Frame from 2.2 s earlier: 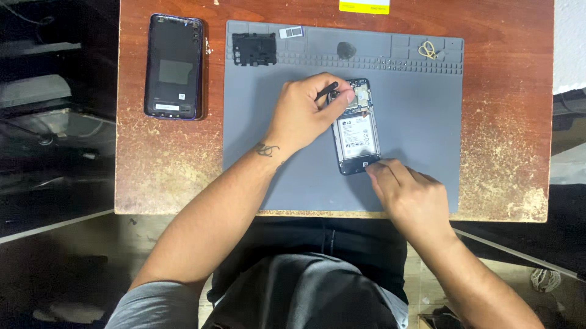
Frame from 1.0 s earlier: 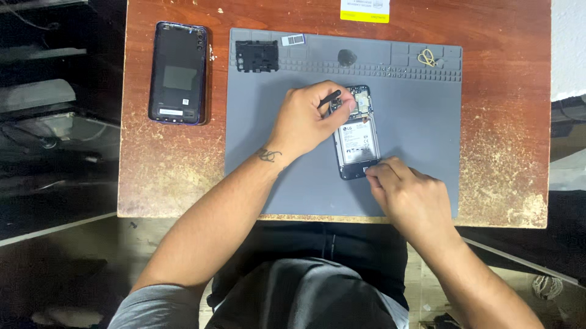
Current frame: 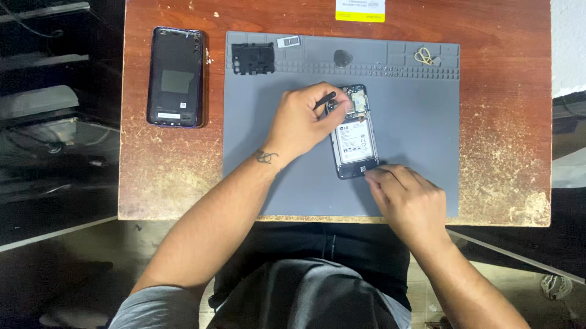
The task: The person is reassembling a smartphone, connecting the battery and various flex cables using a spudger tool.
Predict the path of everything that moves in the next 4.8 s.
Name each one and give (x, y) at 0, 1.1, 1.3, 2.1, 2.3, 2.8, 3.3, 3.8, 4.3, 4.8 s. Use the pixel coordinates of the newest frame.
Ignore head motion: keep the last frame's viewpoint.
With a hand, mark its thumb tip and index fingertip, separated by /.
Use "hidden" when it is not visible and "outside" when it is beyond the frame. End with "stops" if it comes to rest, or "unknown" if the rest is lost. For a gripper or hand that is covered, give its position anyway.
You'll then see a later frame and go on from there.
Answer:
left hand: (344, 108)/(345, 104) (344, 110)/(345, 105) (345, 110)/(346, 105) (342, 110)/(345, 103) (346, 122)/(353, 112) (380, 173)/(379, 168) (384, 170)/(385, 169) (383, 169)/(388, 167) (382, 179)/(384, 171) (381, 178)/(381, 171)
right hand: (369, 178)/(372, 174) (368, 174)/(372, 174) (369, 174)/(372, 174) (367, 182)/(371, 178) (377, 177)/(381, 167) (384, 168)/(386, 160) (390, 169)/(391, 166) (391, 168)/(392, 166) (385, 172)/(390, 166) (387, 175)/(385, 169)

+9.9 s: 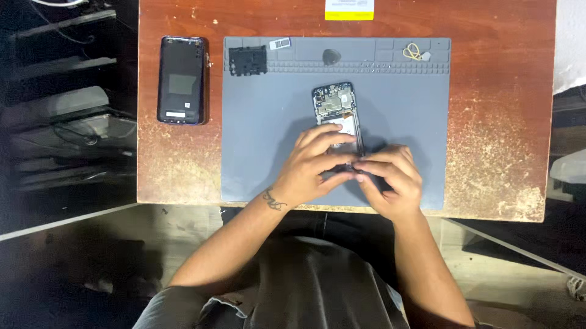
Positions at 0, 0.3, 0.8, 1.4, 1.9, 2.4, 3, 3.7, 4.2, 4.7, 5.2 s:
black spudger: hidden hidden (318, 118) (303, 37) (339, 122) (341, 133) (344, 136) (326, 117) stops
left hand: (356, 175)/(355, 163) (350, 167)/(348, 139) (320, 131)/(321, 117) (302, 49)/(306, 45) (355, 114)/(360, 108) (358, 116)/(366, 115) (359, 119)/(363, 118) (337, 100)/(347, 100) stops
right hand: (358, 172)/(357, 166) (383, 160)/(394, 161) (379, 75)/(383, 65) (364, 55)/(370, 60) (370, 104)/(371, 103) (374, 117)/(366, 119) (367, 126)/(372, 120) (348, 153)/(350, 155) (345, 153)/(349, 159) (346, 152)/(345, 156) (346, 153)/(346, 154)

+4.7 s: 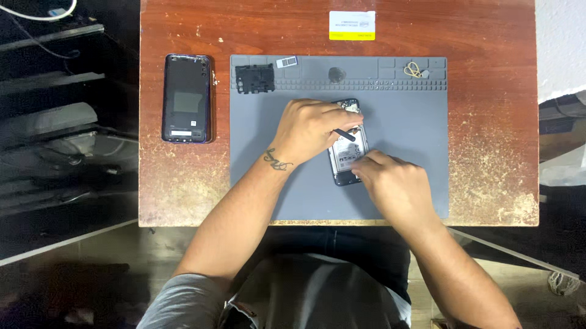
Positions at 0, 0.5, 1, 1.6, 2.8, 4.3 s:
black spudger: (344, 134) (344, 133) (344, 134) (345, 133) (339, 156) (341, 156)
left hand: (355, 118)/(359, 120) (354, 118)/(358, 121) (354, 119)/(359, 121) (354, 118)/(359, 120) (356, 171)/(361, 168) (358, 172)/(359, 168)
right hand: (358, 167)/(357, 171) (358, 168)/(357, 169) (356, 175)/(356, 171) (357, 177)/(358, 174) (370, 163)/(366, 160) (365, 166)/(363, 159)

